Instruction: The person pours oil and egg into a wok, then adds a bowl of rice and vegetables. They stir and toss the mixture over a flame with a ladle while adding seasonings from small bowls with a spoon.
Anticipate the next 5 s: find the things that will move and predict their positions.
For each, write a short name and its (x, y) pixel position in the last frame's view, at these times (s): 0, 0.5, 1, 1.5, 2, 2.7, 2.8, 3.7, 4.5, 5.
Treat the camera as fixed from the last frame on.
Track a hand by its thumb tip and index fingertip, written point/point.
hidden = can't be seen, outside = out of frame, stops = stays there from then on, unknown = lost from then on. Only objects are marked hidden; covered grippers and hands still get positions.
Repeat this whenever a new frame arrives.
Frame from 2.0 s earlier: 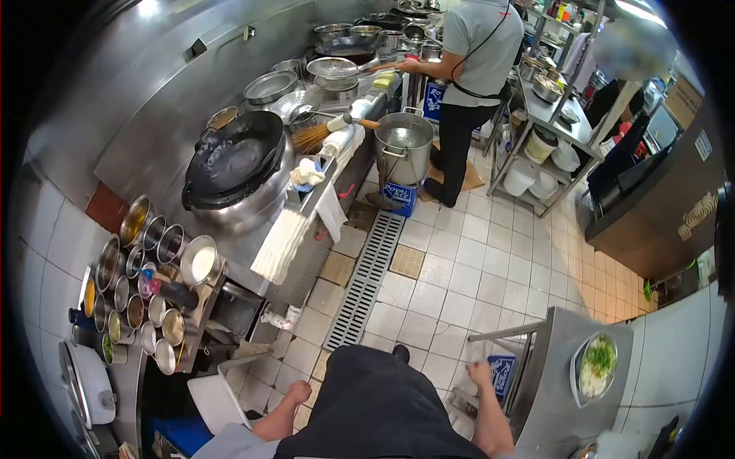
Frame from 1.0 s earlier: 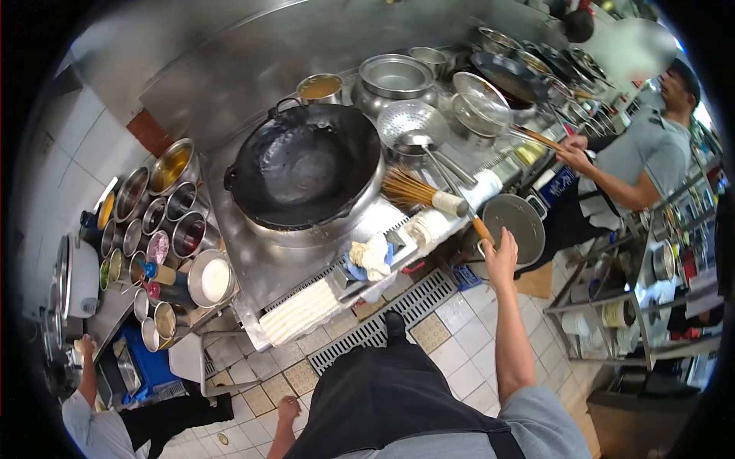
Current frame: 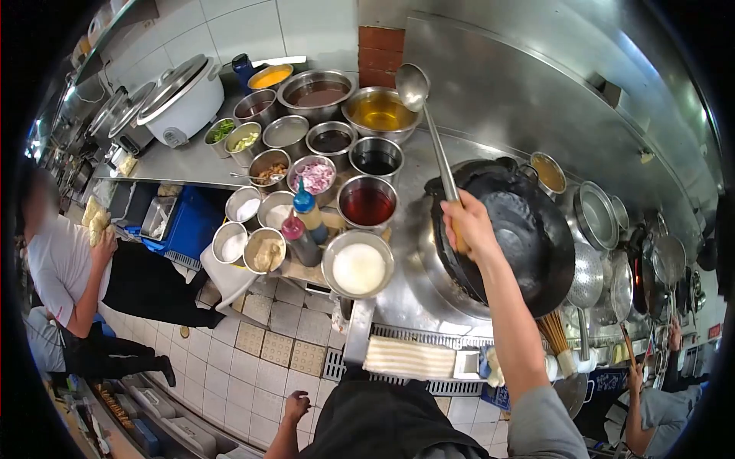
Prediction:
long steel ladle with wooden handle: (436, 143) (408, 130) (509, 241) (548, 309) (529, 297) (526, 293) (526, 293) (526, 293) (535, 289) hidden
left hand: (308, 399)/(308, 394) (297, 416)/(295, 415) (312, 393)/(314, 388) (352, 409)/(352, 406) (364, 418)/(361, 413) (368, 438)/(360, 434) (370, 439)/(362, 435) (367, 442)/(362, 436) (355, 443)/(353, 439) unknown
right hand: (443, 204)/(447, 207) (407, 153)/(407, 159) (507, 315)/(504, 298) (547, 380)/(546, 370) (563, 371)/(574, 353) (489, 388)/(495, 378) (491, 388)/(496, 379) (491, 396)/(497, 375) (549, 371)/(560, 350) unknown

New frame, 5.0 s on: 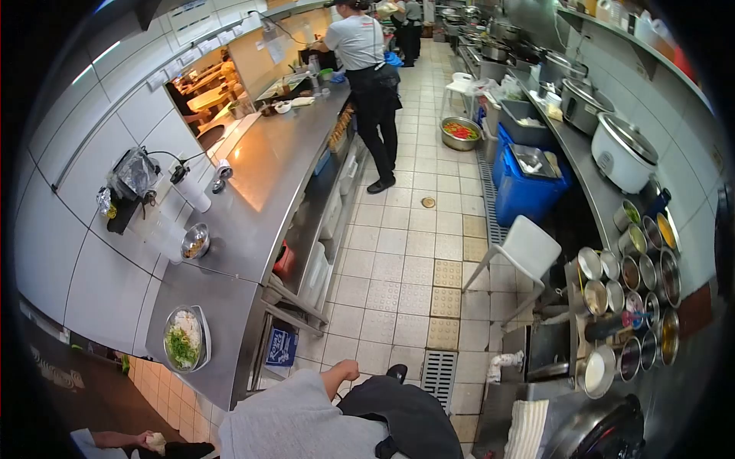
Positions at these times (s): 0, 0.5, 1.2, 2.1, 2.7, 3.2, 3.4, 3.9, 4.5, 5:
long steel ladle with wooden handle: hidden hidden outside (666, 236) (665, 232) (665, 230) (667, 232) (674, 239) (649, 417) outside

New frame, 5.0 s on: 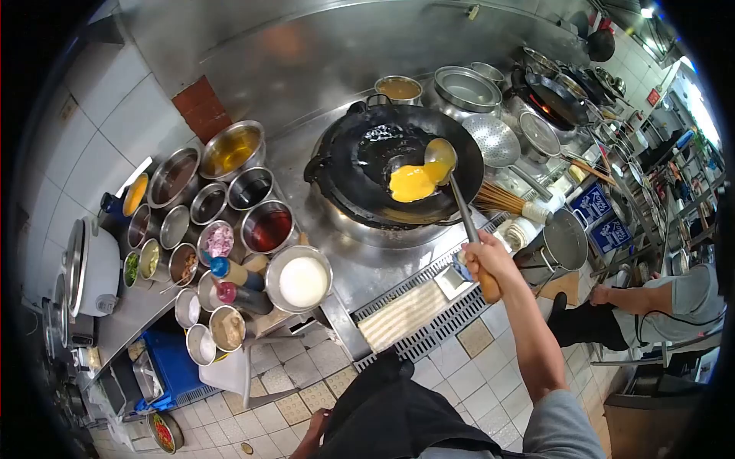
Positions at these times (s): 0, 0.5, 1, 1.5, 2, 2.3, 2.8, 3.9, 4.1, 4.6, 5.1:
long steel ladle with wooden handle: (461, 204) (458, 190) (462, 189) (469, 176) stops
left hand: (330, 411)/(330, 411) (371, 376)/(369, 374) (461, 402)/(454, 404) (500, 428)/(493, 429) (541, 428)/(537, 429) (537, 441)/(534, 442) outside outside outside outside outside
right hand: (462, 248)/(467, 246) (471, 226)/(468, 216) (510, 226)/(498, 207) (500, 304)/(495, 299) (474, 310)/(466, 299) (475, 309)/(467, 296) (476, 324)/(466, 308) (449, 399)/(440, 388) (448, 403)/(442, 392) (411, 391)/(407, 385) (243, 365)/(241, 348)

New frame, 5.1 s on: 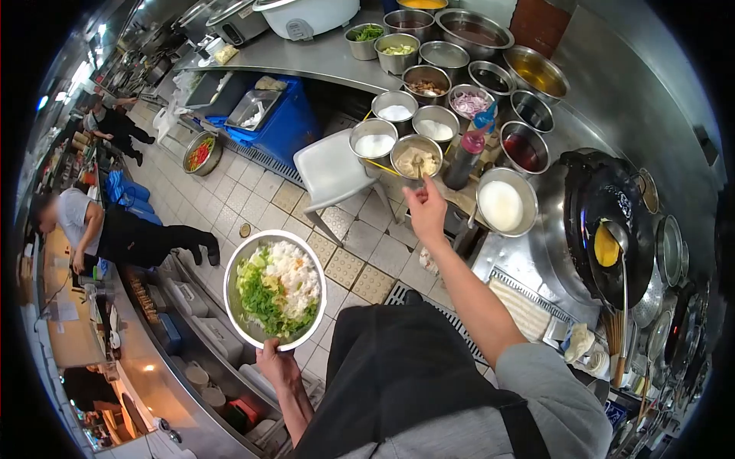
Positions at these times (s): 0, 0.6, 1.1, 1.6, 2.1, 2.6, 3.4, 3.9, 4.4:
steel bowl for rice and vegetables: (274, 289) (296, 169) (317, 152) (315, 154) (314, 153) (316, 149) (329, 132) (339, 129) (356, 127)
small metal seasoning spoon: (419, 170) (429, 167) (388, 123) (428, 158) (382, 130) (394, 106) (420, 100) (433, 123) (419, 149)
left hand: (273, 340)/(269, 336) (260, 192)/(263, 184) (278, 169)/(282, 163) (275, 170)/(279, 164) (276, 168)/(279, 163) (279, 165)/(282, 160) (291, 147)/(294, 143) (298, 143)/(302, 138) (312, 133)/(317, 129)
right hand: (412, 190)/(422, 179) (446, 174)/(443, 173) (412, 140)/(411, 138) (452, 168)/(449, 166) (393, 133)/(395, 136) (415, 114)/(412, 115) (438, 111)/(436, 113) (451, 134)/(450, 134) (436, 152)/(439, 149)

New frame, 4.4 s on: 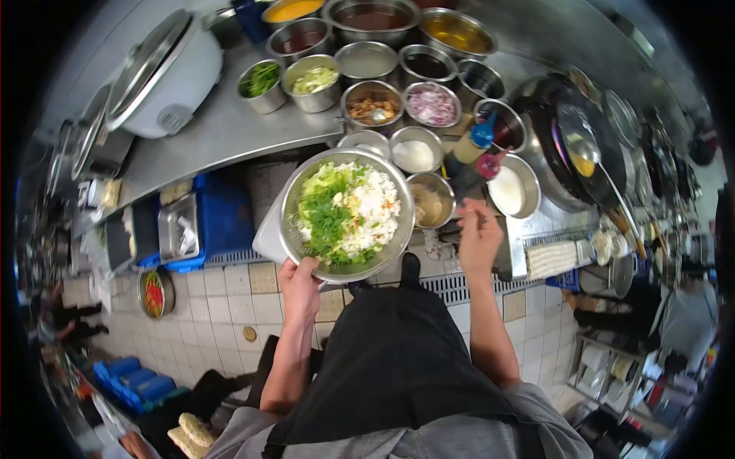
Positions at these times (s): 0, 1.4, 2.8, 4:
long steel ladle with wooden handle: (612, 186) (626, 206) (607, 187) (606, 191)
steel bowl for rice and vegetables: (347, 215) (594, 273) (622, 265) (611, 259)
left hand: (314, 261)/(314, 252) (580, 309)/(581, 294) (622, 300)/(617, 292) (608, 297)/(605, 291)
right hand: (469, 209)/(466, 200) (639, 249)/(645, 242) (643, 231)/(634, 218) (641, 234)/(634, 224)

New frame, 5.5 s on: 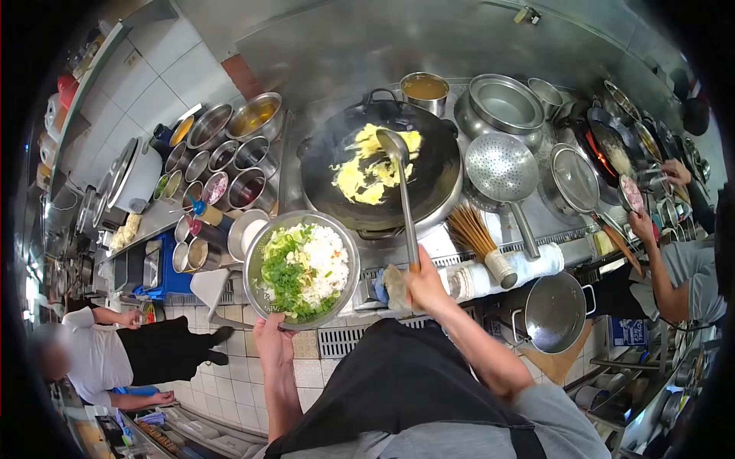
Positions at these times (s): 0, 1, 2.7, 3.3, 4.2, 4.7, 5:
long steel ladle with wooden handle: (407, 207) (443, 212) hidden (425, 229) (402, 201) (407, 189) (414, 215)
steel bowl for rice and vegetables: (302, 270) (371, 138) hidden hidden hidden hidden hidden
crumpled white cloth: (396, 286) (396, 286) (396, 286) (396, 286) (400, 273) (357, 246) (369, 236)
left hand: (279, 314)/(276, 304) (352, 152)/(351, 153) unknown
right hand: (404, 274)/(411, 246) (458, 300)/(466, 268) unknown

